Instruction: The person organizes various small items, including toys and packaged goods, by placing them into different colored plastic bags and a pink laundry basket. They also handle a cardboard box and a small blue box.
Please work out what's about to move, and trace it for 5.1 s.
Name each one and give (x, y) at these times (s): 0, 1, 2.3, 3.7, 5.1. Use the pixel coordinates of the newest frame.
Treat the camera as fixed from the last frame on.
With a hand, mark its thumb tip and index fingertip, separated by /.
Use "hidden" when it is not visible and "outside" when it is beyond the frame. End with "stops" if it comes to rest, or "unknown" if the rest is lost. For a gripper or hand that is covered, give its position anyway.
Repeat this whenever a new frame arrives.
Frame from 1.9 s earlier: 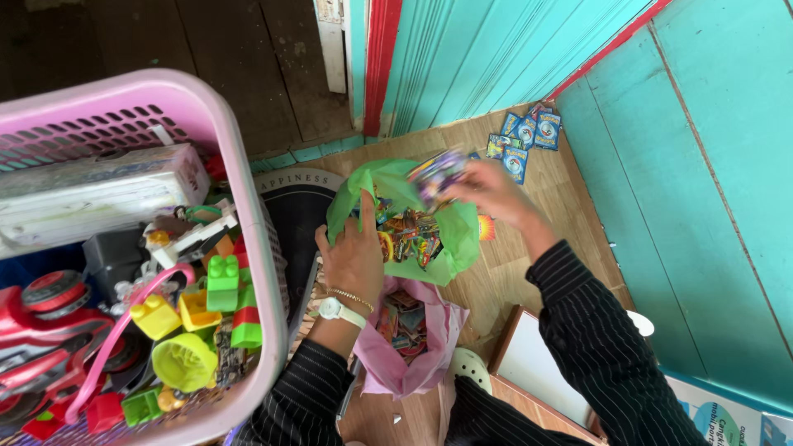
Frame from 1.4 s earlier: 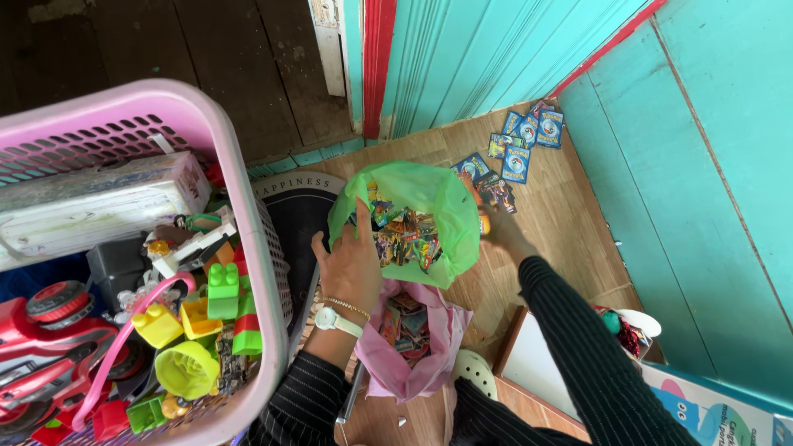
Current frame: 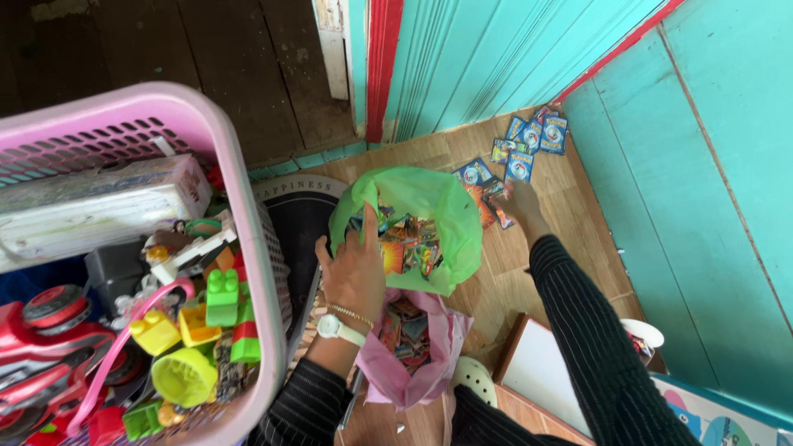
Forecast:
handful of colourful trading cards: (494, 202) (457, 166) hidden hidden hidden
handful of dark and blue trading cards: (473, 173) (473, 173) (473, 173) (478, 181) (448, 167)
left hand: (369, 253)/(365, 202) (370, 252)/(355, 193) (374, 248)/(392, 207) (361, 250)/(347, 203) (370, 250)/(348, 205)
right hand: (488, 199)/(504, 194) (472, 178)/(464, 170) (479, 205)/(507, 186) (482, 210)/(521, 187) (460, 188)/(463, 154)

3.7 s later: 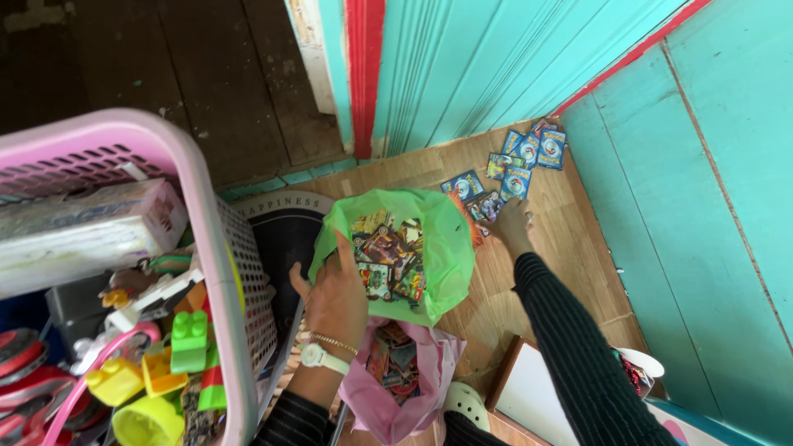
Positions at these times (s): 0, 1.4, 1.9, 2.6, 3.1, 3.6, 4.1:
bunch of blue-backed trading cards: (528, 155) (528, 155) (528, 155) (528, 155) (528, 155) (513, 164) (491, 174)
handful of dark and blue trading cards: (473, 196) (442, 182) (441, 179) (464, 152) (368, 248) hidden hidden
left hand: (348, 275)/(334, 227) (358, 276)/(335, 229) (375, 256)/(339, 223) (335, 258)/(299, 216) (338, 256)/(327, 208) (388, 270)/(372, 237) (378, 281)/(362, 251)
right hand: (478, 224)/(517, 201) (455, 203)/(458, 168) (452, 199)/(459, 169) (466, 162)/(467, 150) (441, 181)/(438, 187) (513, 181)/(541, 124) (497, 188)/(524, 136)

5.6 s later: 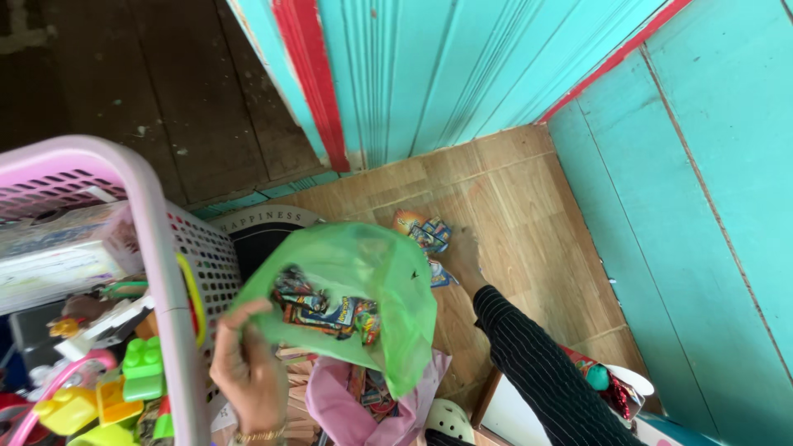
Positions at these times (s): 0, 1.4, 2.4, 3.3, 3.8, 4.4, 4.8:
green plastic bag: (347, 301) (374, 289) (401, 316) (398, 307) (402, 303) (401, 313) (405, 286)
bunch of blue-backed trading cards: (428, 239) (340, 293) hidden hidden hidden hidden hidden
left hand: (250, 325)/(255, 302) (294, 318)/(286, 258) (443, 335)/(440, 293) (419, 298)/(419, 286) (416, 318)/(421, 312) (402, 324)/(416, 316) (379, 293)/(382, 296)
right hand: (430, 256)/(453, 231) (410, 256)/(433, 244) (446, 332)/(436, 326) (425, 288)/(428, 286) (417, 341)/(419, 336) (413, 293)/(407, 285) (447, 256)/(444, 252)

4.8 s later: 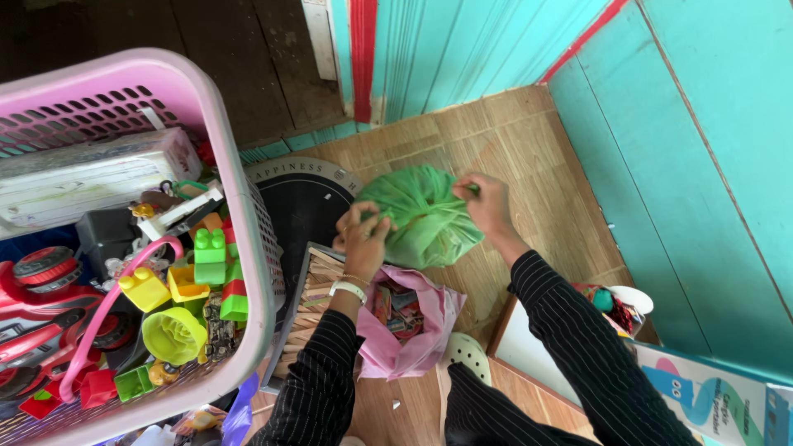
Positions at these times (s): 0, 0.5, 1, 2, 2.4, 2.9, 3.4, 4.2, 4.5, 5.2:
green plastic bag: (418, 216) (419, 221) (409, 222) (482, 253) (495, 260) stops
pink plastic bag: (406, 320) (406, 320) (406, 320) (396, 329) (405, 356) (447, 356) (515, 365) (568, 371) stops
brown box lid: (530, 353) (530, 353) (530, 353) (530, 353) (530, 353) (530, 353) (575, 406) outside outside (393, 422)
grey-white cardboard sheet: (530, 354) (530, 354) (530, 354) (530, 354) (530, 354) (530, 354) (556, 391) hidden hidden (382, 388)
left hand: (394, 222)/(396, 227) (402, 213)/(404, 215) (428, 209)/(425, 203) (362, 315)/(363, 312) (379, 338)/(381, 323) (403, 318)/(406, 293) (468, 329)/(485, 316) (438, 392)/(453, 389) (345, 407)/(339, 370) outside
right hand: (455, 187)/(453, 183) (443, 186)/(446, 181) (418, 228)/(414, 213) (504, 251)/(517, 245) (449, 327)/(454, 302) (493, 354)/(500, 330) (542, 429)/(540, 419) outside/(540, 436) (442, 359)/(437, 344) (467, 319)/(466, 311)

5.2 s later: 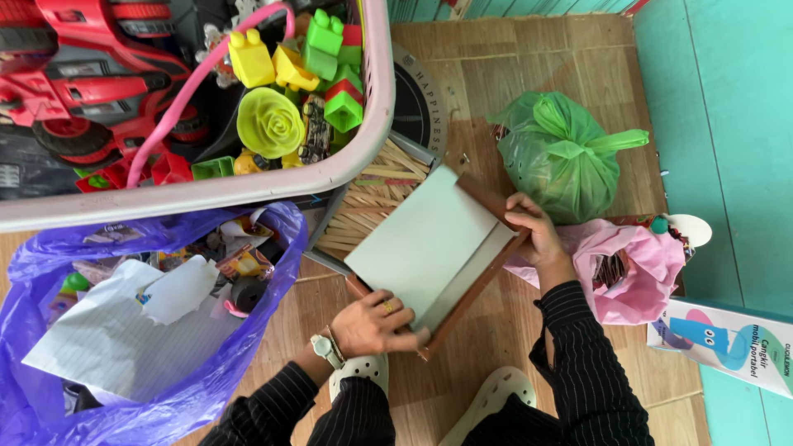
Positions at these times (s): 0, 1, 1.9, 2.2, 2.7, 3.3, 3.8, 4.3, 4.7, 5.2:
brown box lid: (444, 263) (438, 281) (406, 273) (406, 252) (405, 249) (442, 257) (386, 245) (368, 225) (365, 227) (360, 244)
grey-white cardboard sheet: (428, 243) (408, 277) (171, 328) (134, 346) (127, 361) stops
left hand: (404, 330)/(424, 330) (383, 287)/(383, 261) (130, 390)/(138, 360) (179, 375)/(183, 357) (245, 337)/(240, 319) (384, 338)/(389, 296) (345, 291)/(337, 282) (349, 274)/(331, 269) (338, 273)/(320, 273) (326, 290)/(313, 282)
right hand: (512, 212)/(512, 205) (472, 234)/(473, 220) (452, 206)/(457, 191) (454, 188)/(456, 166) (462, 184)/(463, 172) (511, 180)/(500, 152) (465, 172)/(461, 162) (403, 138)/(405, 122) (405, 144)/(406, 129) (399, 170)/(401, 157)

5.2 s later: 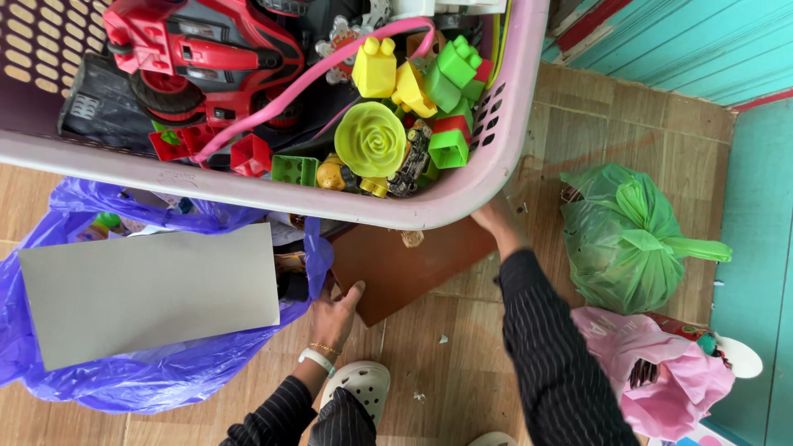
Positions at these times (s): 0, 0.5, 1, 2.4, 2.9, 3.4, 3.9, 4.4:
brown box lid: (415, 254) (444, 294) (441, 282) (451, 263) (449, 265) stops
grey box of wooden sticks: hidden (439, 244) hidden (447, 311) (446, 316) hidden hidden hidden
left hand: (360, 284)/(347, 271) (389, 303)/(363, 270) (382, 277)/(363, 259) (398, 255)/(372, 216) (396, 268)/(371, 221) (397, 258)/(387, 252) (399, 264)/(375, 252) (397, 259)/(377, 251)
right hand: (461, 190)/(465, 178) (510, 256)/(520, 252) (504, 243)/(529, 245) (516, 247)/(533, 251) (527, 252)/(520, 251) (526, 268)/(513, 257) (525, 263)/(514, 263) (523, 266)/(520, 268)

